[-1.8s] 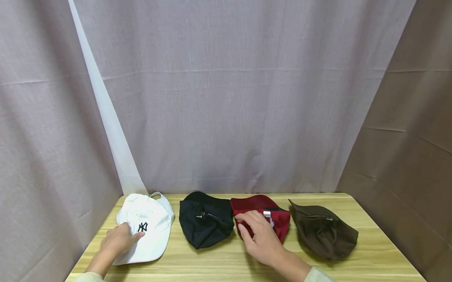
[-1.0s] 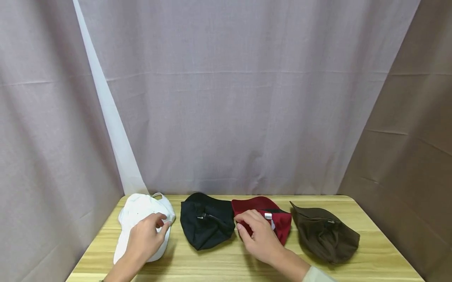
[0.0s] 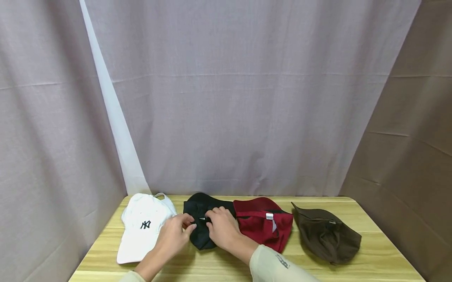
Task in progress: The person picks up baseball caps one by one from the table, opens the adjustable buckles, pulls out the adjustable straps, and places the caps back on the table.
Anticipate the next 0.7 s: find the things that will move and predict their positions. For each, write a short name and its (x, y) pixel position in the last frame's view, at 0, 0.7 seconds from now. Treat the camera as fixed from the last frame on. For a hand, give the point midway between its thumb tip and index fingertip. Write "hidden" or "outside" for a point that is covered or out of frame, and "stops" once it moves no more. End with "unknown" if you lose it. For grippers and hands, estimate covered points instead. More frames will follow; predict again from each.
black baseball cap: (207, 220) (213, 228)
left hand: (203, 223) (218, 213)
right hand: (215, 219) (227, 217)

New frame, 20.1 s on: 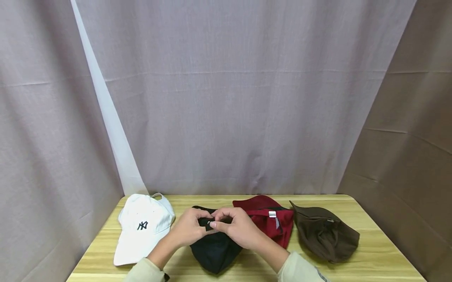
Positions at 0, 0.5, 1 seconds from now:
right hand: (220, 224) (220, 221) (227, 216)

